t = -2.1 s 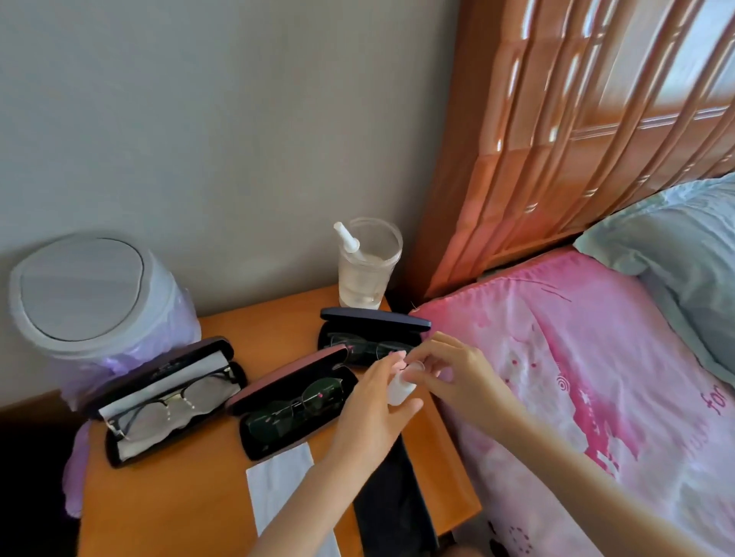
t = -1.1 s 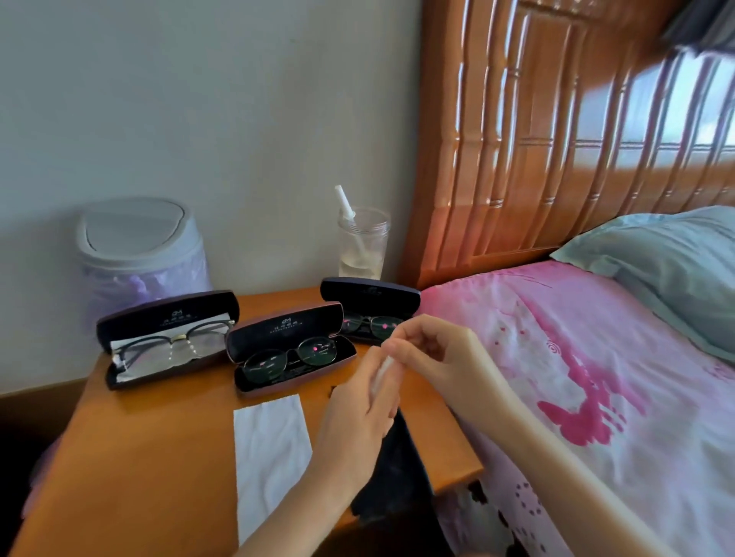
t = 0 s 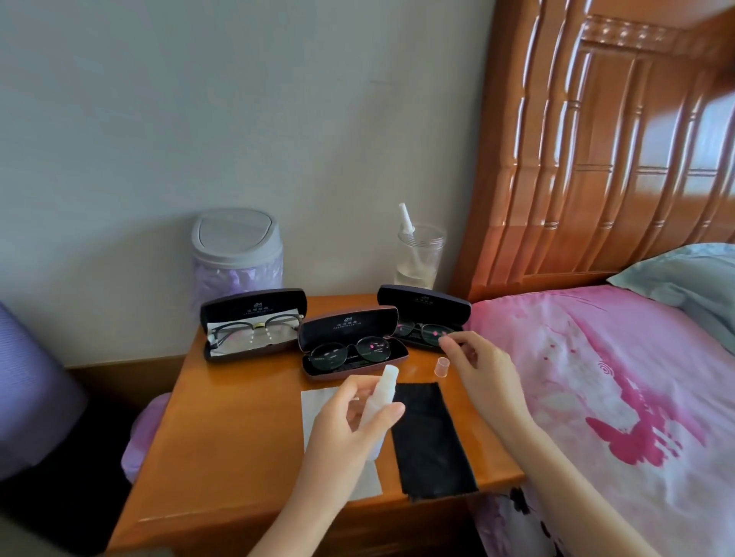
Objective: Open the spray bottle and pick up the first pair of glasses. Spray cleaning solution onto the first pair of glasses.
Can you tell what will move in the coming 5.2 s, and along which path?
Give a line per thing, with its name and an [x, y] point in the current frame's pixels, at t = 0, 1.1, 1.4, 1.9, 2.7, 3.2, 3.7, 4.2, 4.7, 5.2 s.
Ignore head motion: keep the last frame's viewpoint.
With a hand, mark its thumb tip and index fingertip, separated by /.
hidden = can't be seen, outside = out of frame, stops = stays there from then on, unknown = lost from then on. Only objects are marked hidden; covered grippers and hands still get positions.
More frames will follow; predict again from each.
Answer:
small white spray bottle: [378, 411] [424, 364] [437, 365] [441, 363] [447, 374] [449, 374] [413, 349] [406, 353] [425, 361] [411, 377]
round black-rimmed glasses: [350, 351] [350, 351] [350, 351] [364, 351] [372, 360] [371, 351] [336, 333] [325, 341] [301, 340] [304, 346]
left hand: [402, 402]/[390, 379] [350, 372]/[342, 346] [357, 338]/[351, 316] [351, 336]/[349, 333] [359, 347]/[366, 343] [351, 383]/[329, 322] [317, 377]/[290, 319] [302, 383]/[287, 317] [283, 386]/[267, 317] [287, 392]/[268, 322]
right hand: [440, 338]/[440, 341] [427, 343]/[412, 329] [436, 344]/[421, 331] [434, 339]/[422, 334] [418, 348]/[403, 350] [427, 345]/[413, 354] [400, 304]/[376, 329] [386, 323]/[377, 334] [431, 330]/[415, 334] [411, 333]/[396, 349]

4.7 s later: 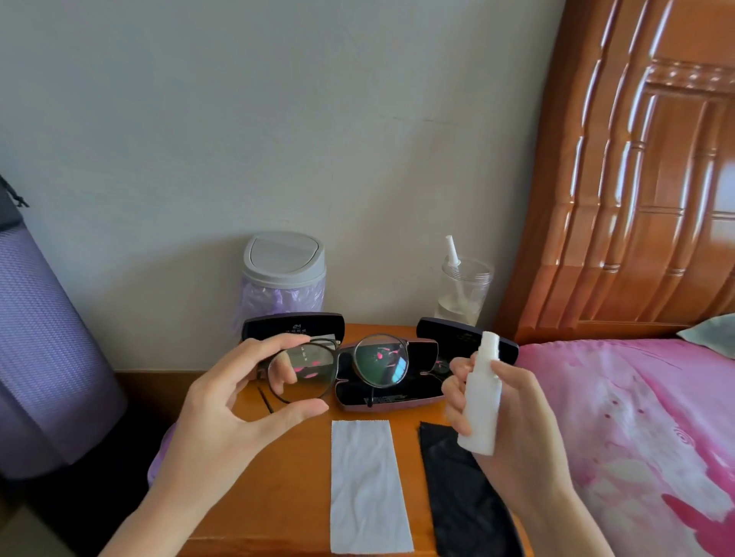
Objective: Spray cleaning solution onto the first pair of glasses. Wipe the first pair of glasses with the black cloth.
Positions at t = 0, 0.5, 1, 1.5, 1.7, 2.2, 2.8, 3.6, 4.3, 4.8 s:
small white spray bottle: [481, 397] [466, 415] [438, 413] [444, 413] [449, 410] [405, 430] [540, 457] stops
round black-rimmed glasses: [343, 362] [346, 369] [350, 375] [351, 378] [353, 380] [362, 390] [357, 385] [362, 387] [362, 388] [369, 394]
black cleaning cloth: [462, 496] [462, 496] [462, 496] [462, 496] [462, 496] [462, 496] [462, 496] [462, 496] [387, 467] [431, 423]
left hand: [322, 408]/[312, 335] [326, 416]/[312, 340] [332, 421]/[317, 348] [331, 426]/[318, 350] [334, 427]/[320, 350] [352, 439]/[337, 361] [341, 429]/[328, 353] [340, 438]/[327, 356] [360, 432]/[334, 365] [359, 446]/[336, 370]
right hand: [483, 366]/[462, 369] [459, 367]/[443, 383] [408, 405]/[418, 358] [415, 401]/[422, 370] [418, 398]/[429, 367] [371, 426]/[376, 391] [524, 445]/[545, 405] [474, 503]/[499, 512] [415, 452]/[379, 452] [462, 383]/[419, 382]

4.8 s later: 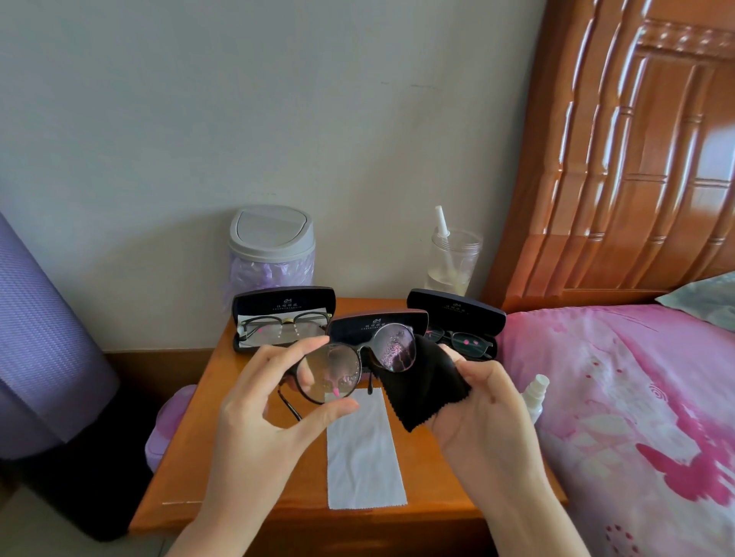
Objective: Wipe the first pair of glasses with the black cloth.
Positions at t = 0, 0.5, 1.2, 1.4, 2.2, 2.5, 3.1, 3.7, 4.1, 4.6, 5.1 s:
round black-rimmed glasses: [363, 355] [376, 366] [347, 419] [353, 425] [361, 399] [361, 412] [349, 421] [344, 405] [350, 412] [342, 415] [349, 387]
black cleaning cloth: [423, 384] [415, 379] [364, 387] [351, 381] [371, 353] [364, 354] [375, 372] [371, 366] [367, 355] [362, 360] [385, 357]
left hand: [354, 406]/[329, 336] [369, 420]/[345, 349] [338, 356]/[356, 345] [326, 350]/[336, 331] [344, 366]/[363, 361] [366, 387]/[370, 374] [365, 398]/[370, 388] [349, 385]/[355, 369] [355, 392]/[358, 378] [345, 392]/[350, 382] [343, 374]/[346, 360]
right hand: [452, 346]/[410, 348] [416, 351]/[429, 331] [365, 365]/[370, 320] [360, 369]/[352, 344] [381, 326]/[362, 331] [378, 322]/[359, 329] [347, 375]/[350, 354] [360, 359]/[343, 347] [361, 335]/[354, 323] [343, 357]/[350, 337] [392, 331]/[360, 339]

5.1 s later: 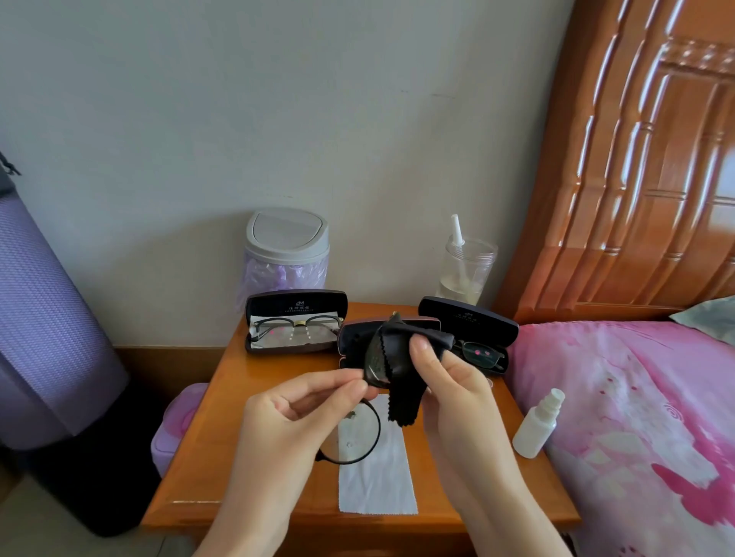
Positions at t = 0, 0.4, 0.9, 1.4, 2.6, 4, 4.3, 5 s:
round black-rimmed glasses: [367, 394] [364, 416] [360, 417] [372, 395] [368, 367] [343, 361] [342, 371] [341, 376]
black cleaning cloth: [405, 365] [385, 383] [377, 377] [413, 382] [368, 429] [374, 428] [367, 444] [362, 447]
left hand: [363, 380]/[366, 367] [358, 395]/[364, 378] [357, 391]/[359, 375] [369, 389]/[371, 375] [354, 381]/[362, 366] [339, 374]/[371, 371] [327, 371]/[357, 362] [327, 375]/[359, 371]
right hand: [412, 339]/[379, 346] [364, 382]/[368, 362] [361, 374]/[359, 355] [393, 385]/[390, 363] [362, 419]/[346, 411] [379, 386]/[346, 389] [353, 443]/[345, 430] [336, 450]/[334, 431]

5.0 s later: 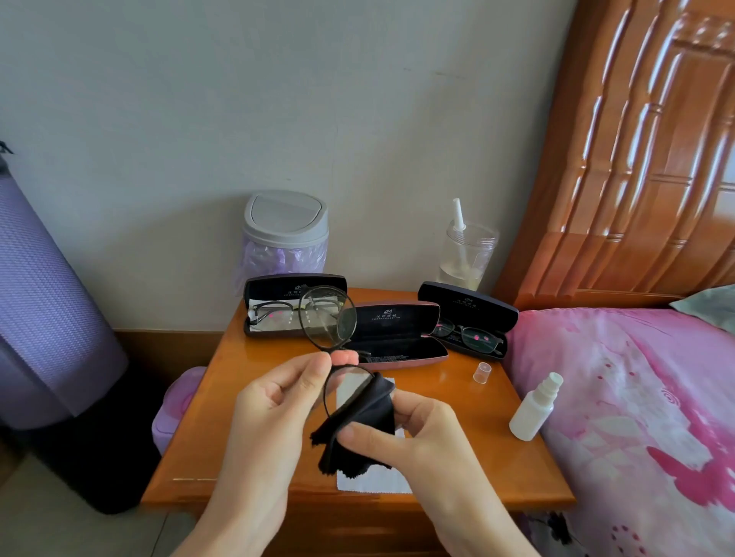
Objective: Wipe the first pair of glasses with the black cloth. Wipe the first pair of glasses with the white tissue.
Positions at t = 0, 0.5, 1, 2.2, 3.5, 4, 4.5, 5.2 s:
round black-rimmed glasses: [339, 356] [337, 352] [317, 344] [329, 354] [343, 340] [331, 351] [337, 345] [347, 363]
black cleaning cloth: [359, 425] [371, 410] [444, 430] [466, 429] stops
white tissue: [374, 479] [374, 479] [374, 479] [397, 404] [353, 402] [352, 412] [355, 406] [355, 425]
left hand: [325, 355]/[358, 352] [326, 355]/[360, 354] [299, 340]/[326, 333] [314, 354]/[341, 349] [333, 366]/[355, 353] [317, 356]/[347, 353] [330, 360]/[357, 360] [335, 366]/[363, 362]
right hand: [334, 429]/[332, 411] [366, 385]/[351, 383] [418, 420]/[428, 426] [407, 374]/[390, 384] [343, 376]/[325, 377] [325, 419]/[329, 410] [344, 378]/[326, 383] [332, 417]/[326, 411]

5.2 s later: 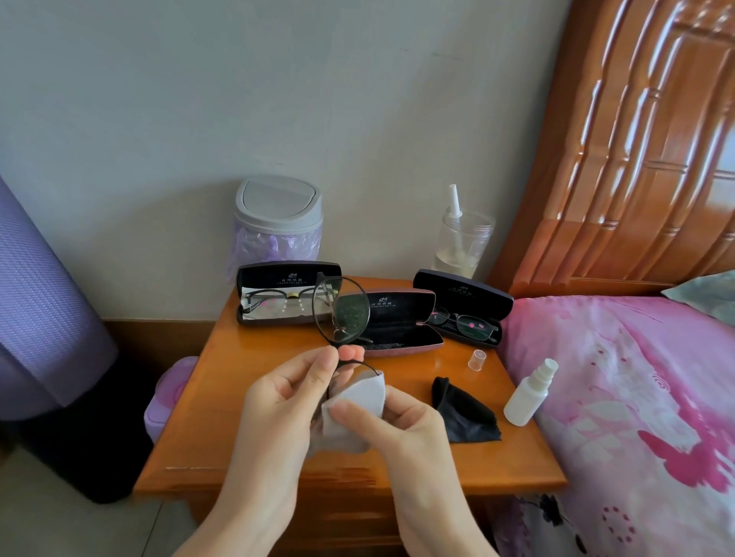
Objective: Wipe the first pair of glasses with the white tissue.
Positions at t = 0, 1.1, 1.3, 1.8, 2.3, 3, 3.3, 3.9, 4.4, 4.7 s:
round black-rimmed glasses: [343, 349] [342, 339] [337, 338] [343, 341] [335, 349] [342, 343] [323, 343] [331, 336] [327, 345] [335, 353]
white tissue: [353, 410] [354, 402] [351, 400] [349, 409] [371, 402] [353, 407] [355, 421] [348, 396] [367, 419] [349, 431]
left hand: [331, 352]/[360, 348] [328, 348]/[357, 352] [325, 351]/[353, 358] [327, 351]/[357, 355] [320, 349]/[351, 349] [330, 353]/[358, 352] [312, 345]/[340, 343] [322, 345]/[346, 355] [310, 348]/[340, 344] [320, 352]/[343, 348]
right hand: [329, 404]/[322, 398] [327, 381]/[318, 389] [327, 377]/[312, 386] [322, 387]/[313, 389] [357, 374]/[337, 383] [337, 378]/[321, 381] [324, 417]/[320, 413] [328, 369]/[317, 379] [348, 405]/[330, 404] [324, 431]/[323, 423]

